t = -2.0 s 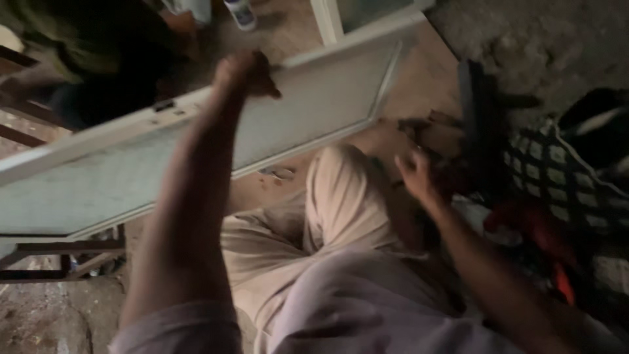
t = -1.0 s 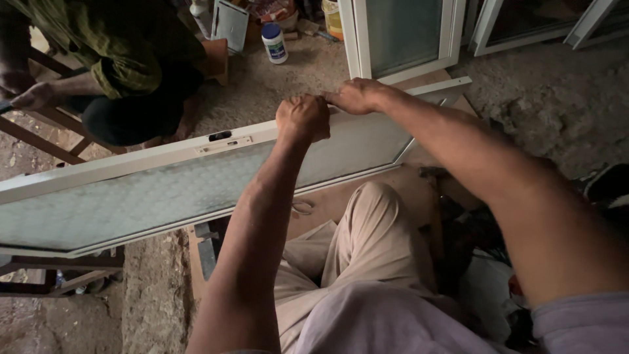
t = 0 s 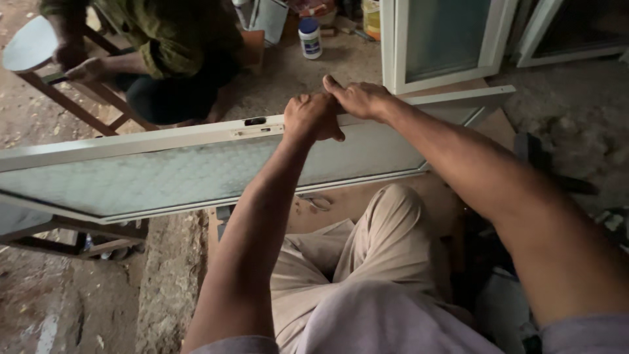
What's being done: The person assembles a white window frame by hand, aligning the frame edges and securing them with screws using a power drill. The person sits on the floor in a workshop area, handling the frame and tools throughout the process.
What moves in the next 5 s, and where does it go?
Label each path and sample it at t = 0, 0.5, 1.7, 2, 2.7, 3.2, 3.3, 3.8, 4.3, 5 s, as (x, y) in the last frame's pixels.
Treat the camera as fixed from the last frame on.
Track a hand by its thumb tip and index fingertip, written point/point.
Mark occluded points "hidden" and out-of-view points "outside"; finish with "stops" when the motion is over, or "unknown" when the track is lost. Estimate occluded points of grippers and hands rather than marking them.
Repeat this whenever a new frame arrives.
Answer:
white window frame with frosted glass: (251, 162) (260, 160) (255, 157) (254, 160) (314, 154) (309, 154) (308, 157) (293, 183) (295, 184) (271, 185)
green-handled screwdriver: hidden hidden hidden hidden (438, 228) (458, 229) stops
left hand: (339, 141)/(337, 114) (355, 143)/(348, 114) (367, 138)/(352, 103) (368, 140)/(347, 102) (356, 126)/(347, 82) (342, 126)/(323, 93) (345, 130)/(327, 91) (347, 154)/(328, 132) (360, 158)/(341, 130) (387, 148)/(369, 127)
right hand: (327, 82)/(340, 103) (330, 72)/(338, 76) (354, 65)/(351, 67) (414, 99)/(408, 95) (431, 248)/(429, 249) (422, 246)/(422, 246) (420, 243)/(419, 243) (417, 227)/(417, 226) (422, 225)/(424, 222) (418, 229)/(421, 225)

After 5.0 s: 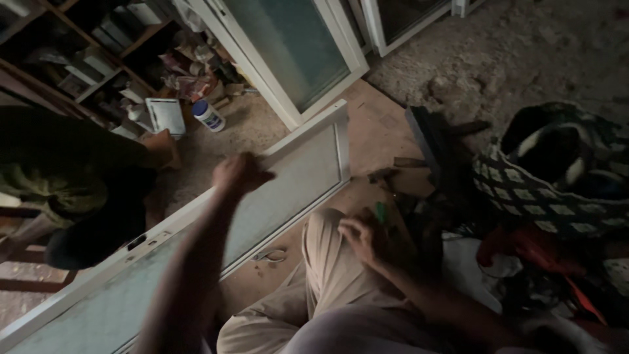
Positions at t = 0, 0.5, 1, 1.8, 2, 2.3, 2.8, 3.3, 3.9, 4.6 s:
white window frame with frosted glass: (182, 264) (176, 261) (185, 248) (181, 239) (179, 240) (183, 241) (182, 237) (182, 236) (181, 237) (183, 246)
left hand: (272, 179)/(253, 168) (278, 176)/(258, 168) (341, 118)/(326, 108) (335, 110)/(328, 104) (331, 111)/(327, 104) (336, 112)/(329, 104) (341, 117)/(329, 107) (336, 110)/(330, 104) (337, 113)/(327, 100) (331, 112)/(328, 102)
right hand: (343, 229)/(345, 224) (332, 241)/(334, 235) (370, 221)/(369, 219) (359, 91)/(360, 86) (358, 88)/(355, 86) (339, 125)/(342, 114) (336, 127)/(341, 116) (342, 122)/(341, 111) (342, 110)/(343, 105) (385, 143)/(382, 143)

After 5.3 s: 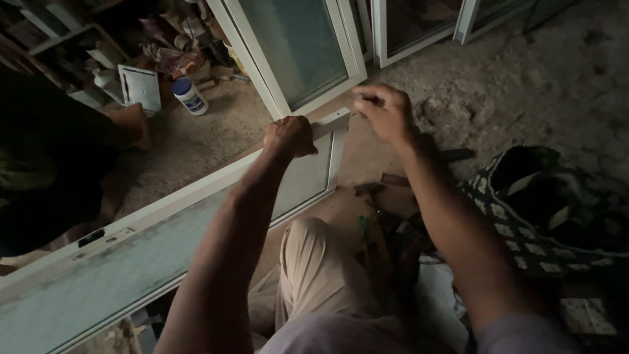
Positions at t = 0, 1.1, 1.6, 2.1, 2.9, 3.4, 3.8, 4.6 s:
small metal screw: (352, 102) (338, 106) (339, 106) (337, 110) (339, 106) stops
left hand: (315, 154)/(304, 138) (304, 141)/(304, 134) stops
right hand: (359, 105)/(358, 93) (337, 104)/(337, 95) (341, 106)/(338, 100) (336, 112)/(345, 107) (338, 95)/(337, 90) (340, 99)/(345, 96) (338, 95)/(340, 89) (335, 94)/(339, 90)

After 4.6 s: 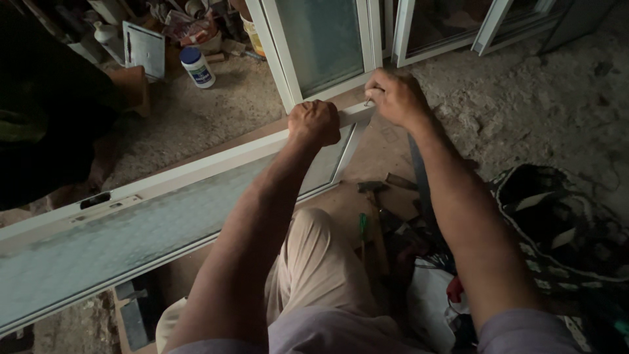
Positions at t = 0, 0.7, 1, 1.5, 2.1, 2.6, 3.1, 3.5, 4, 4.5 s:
right hand: (367, 89)/(371, 85) (363, 89)/(374, 86) (365, 96)/(371, 90) (367, 103)/(364, 95) (365, 101)/(370, 90) (367, 95)/(370, 91) (361, 102)/(370, 98) (361, 99)/(370, 97) (367, 95)/(370, 91) (365, 94)/(373, 91)

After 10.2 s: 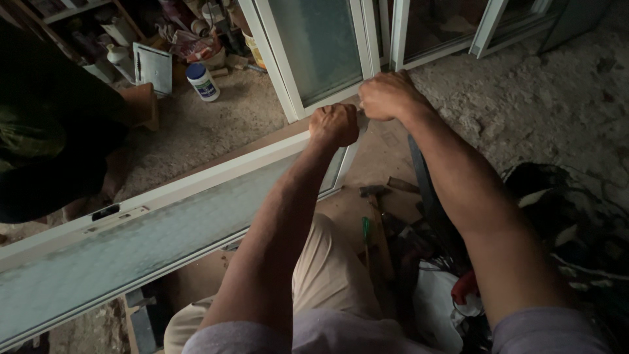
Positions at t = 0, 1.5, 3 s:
white window frame with frosted glass: (147, 244) (167, 250) (146, 240)
left hand: (346, 122)/(346, 121) (360, 129)/(359, 117) (357, 130)/(351, 124)
right hand: (368, 105)/(374, 106) (391, 269)/(396, 267) (442, 184)/(475, 164)

